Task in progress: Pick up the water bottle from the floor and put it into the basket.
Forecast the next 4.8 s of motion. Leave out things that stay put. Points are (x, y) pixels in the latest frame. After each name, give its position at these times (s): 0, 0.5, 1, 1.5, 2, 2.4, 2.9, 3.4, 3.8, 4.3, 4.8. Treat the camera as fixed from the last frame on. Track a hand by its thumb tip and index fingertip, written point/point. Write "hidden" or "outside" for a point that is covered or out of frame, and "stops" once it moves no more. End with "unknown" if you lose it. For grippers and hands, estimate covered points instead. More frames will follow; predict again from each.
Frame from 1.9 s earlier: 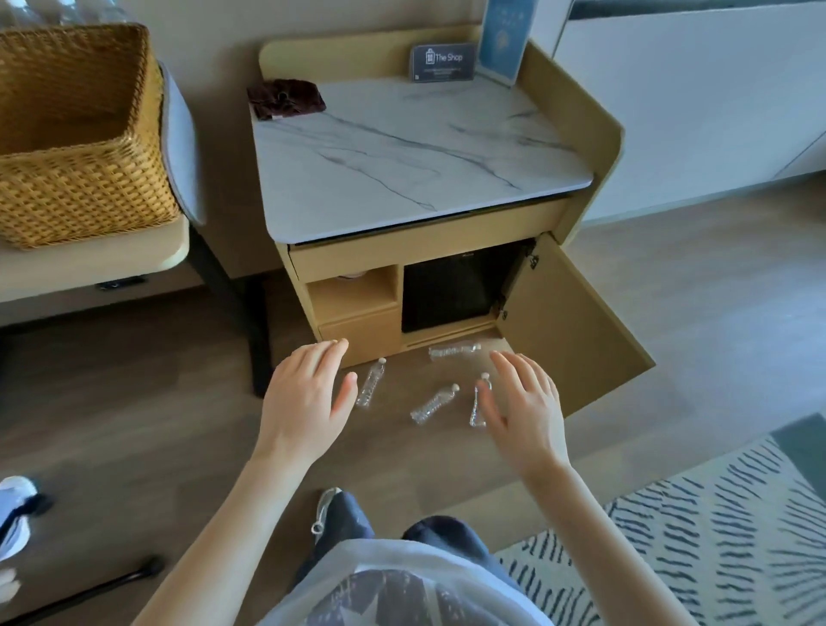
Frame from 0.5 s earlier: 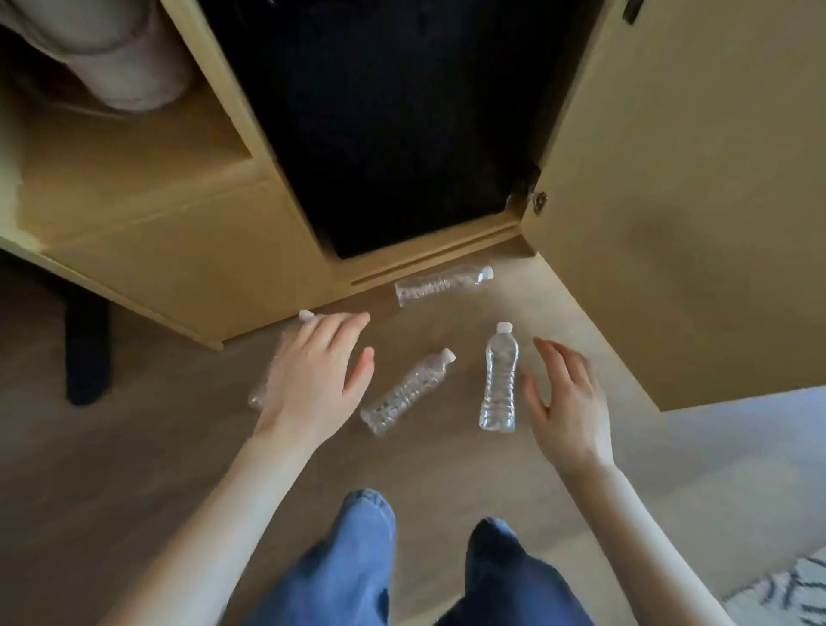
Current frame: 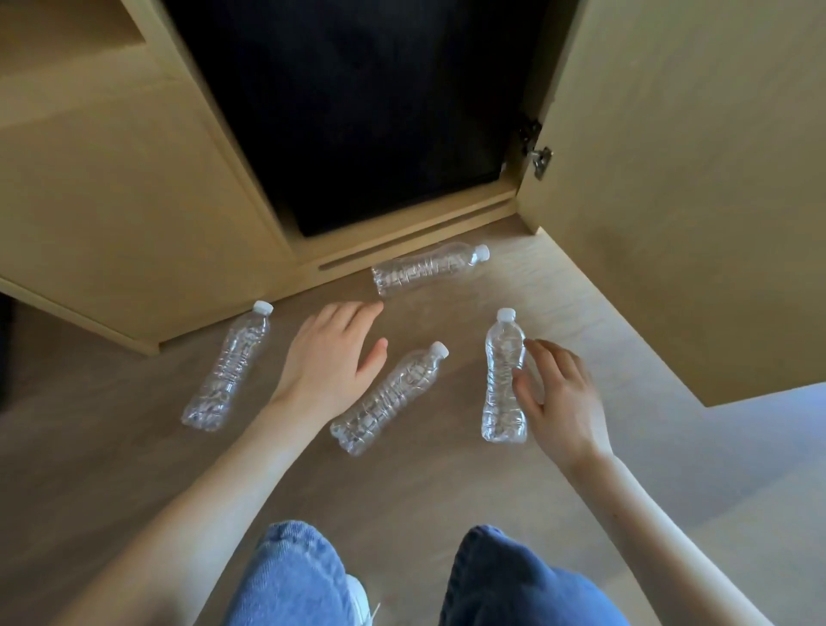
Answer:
clear plastic bottle with white cap: (390, 399) (390, 399) (407, 365) outside hidden hidden hidden hidden hidden hidden hidden
clear plastic bottle with white cap: (505, 377) (505, 377) (497, 354) outside hidden hidden hidden hidden hidden hidden hidden
left hand: (381, 337)/(373, 307) (418, 401)/(395, 357) (412, 388)/(389, 355) outside unknown
right hand: (520, 375)/(528, 350) (482, 389)/(514, 357) (484, 391)/(514, 364) outside unknown

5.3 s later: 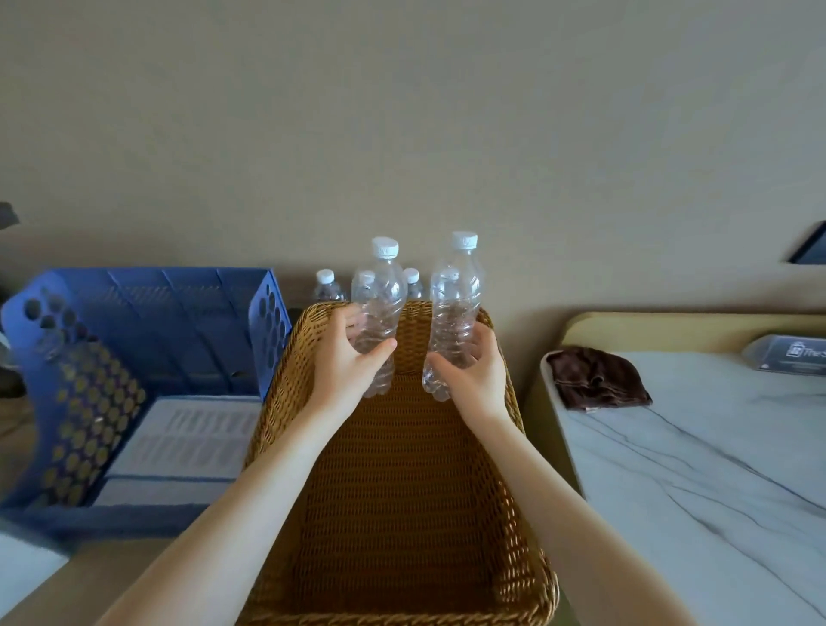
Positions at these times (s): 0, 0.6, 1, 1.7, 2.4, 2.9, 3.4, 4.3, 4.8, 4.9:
clear plastic bottle with white cap: (379, 314) (396, 337) (397, 346) (394, 347) (397, 345) (391, 349) stops
clear plastic bottle with white cap: (453, 315) (445, 342) (444, 348) stops
left hand: (397, 341)/(364, 307) (407, 362)/(388, 336) (407, 370)/(391, 348) (408, 370)/(391, 346) (410, 368)/(395, 346) (406, 371)/(390, 348) (403, 372)/(387, 351) (386, 376)/(360, 354) (390, 401)/(389, 385) (402, 402)/(402, 385)
right hand: (430, 356)/(461, 325) (428, 379)/(453, 351) (427, 383)/(449, 357) (425, 380)/(445, 354) (429, 377)/(452, 354) (432, 378)/(454, 356) (432, 377)/(456, 356) (437, 390)/(462, 375) (423, 417)/(435, 392) (433, 422)/(449, 398)

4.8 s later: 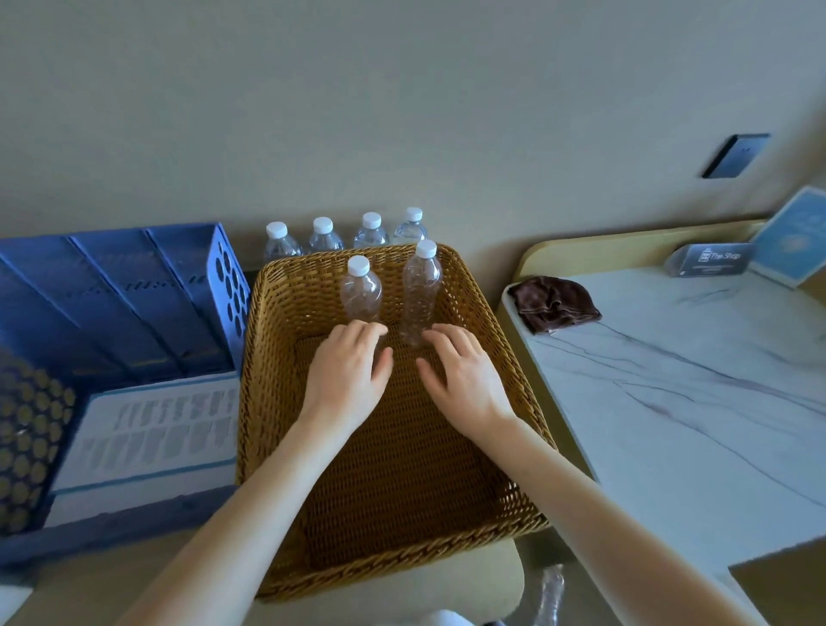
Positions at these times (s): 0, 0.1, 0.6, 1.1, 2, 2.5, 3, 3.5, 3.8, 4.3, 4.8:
clear plastic bottle with white cap: hidden hidden hidden (641, 554) (641, 554) (641, 554) (641, 554) (641, 554) (641, 554) (632, 552) (610, 569)
left hand: (386, 350)/(381, 334) (402, 349)/(397, 332) (550, 388)/(550, 363) outside outside (642, 603)/(635, 587) (597, 587)/(595, 571) (575, 598)/(566, 572) (566, 605)/(548, 586) stops
right hand: (422, 360)/(428, 335) (435, 363)/(445, 338) (617, 439)/(635, 412) outside outside outside (638, 597)/(647, 587) (629, 557)/(644, 570) (624, 550)/(629, 566) (614, 551)/(620, 563) (599, 587)/(608, 596)

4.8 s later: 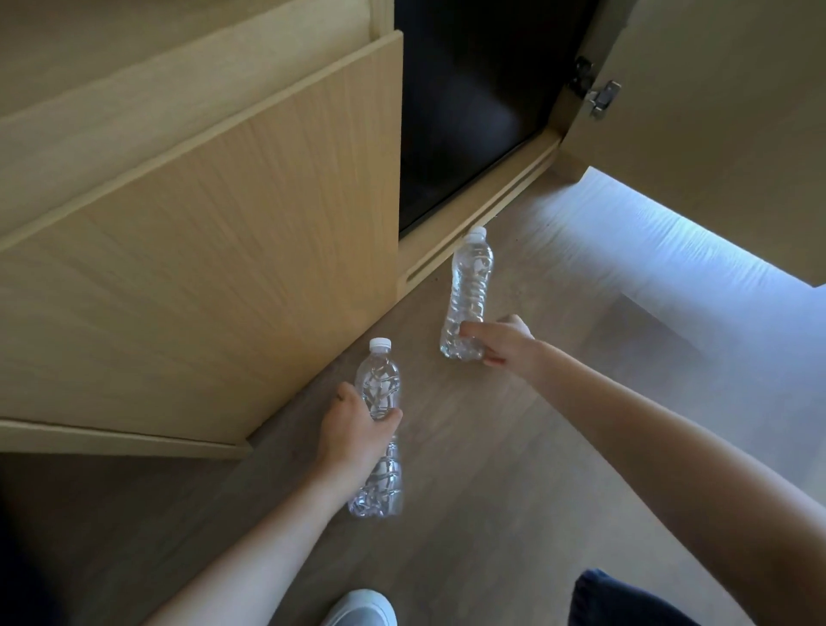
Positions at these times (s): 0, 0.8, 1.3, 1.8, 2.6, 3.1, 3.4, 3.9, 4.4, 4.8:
clear plastic bottle with white cap: (378, 430) (417, 473) hidden hidden hidden hidden hidden hidden hidden hidden
clear plastic bottle with white cap: (467, 294) (506, 425) hidden hidden hidden hidden hidden hidden hidden hidden
left hand: (398, 405)/(362, 403) (436, 437)/(381, 432) unknown
right hand: (456, 332)/(475, 337) (535, 484)/(558, 500) unknown

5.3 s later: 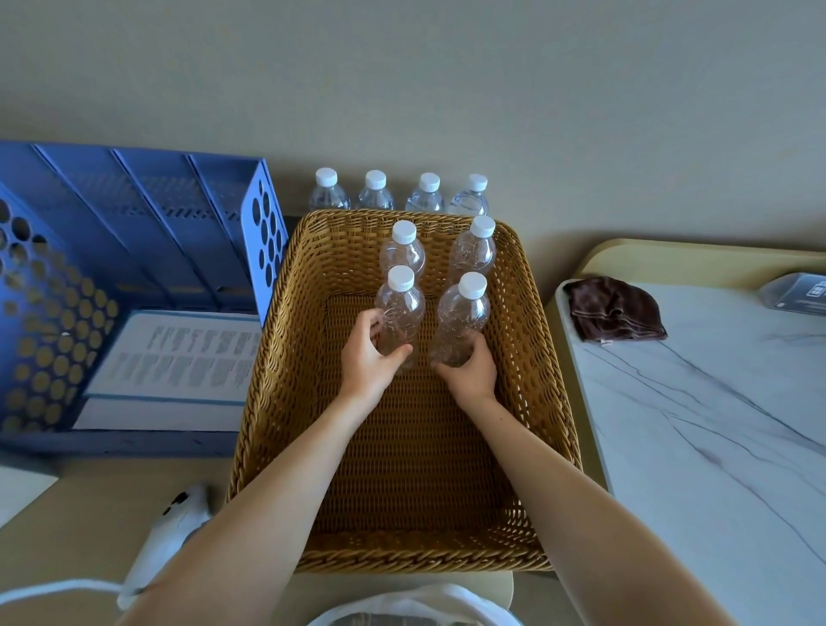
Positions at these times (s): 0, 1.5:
clear plastic bottle with white cap: (399, 318) (394, 334)
left hand: (410, 347)/(386, 315) (388, 305)/(372, 274)
right hand: (434, 364)/(457, 336) (489, 336)/(518, 298)

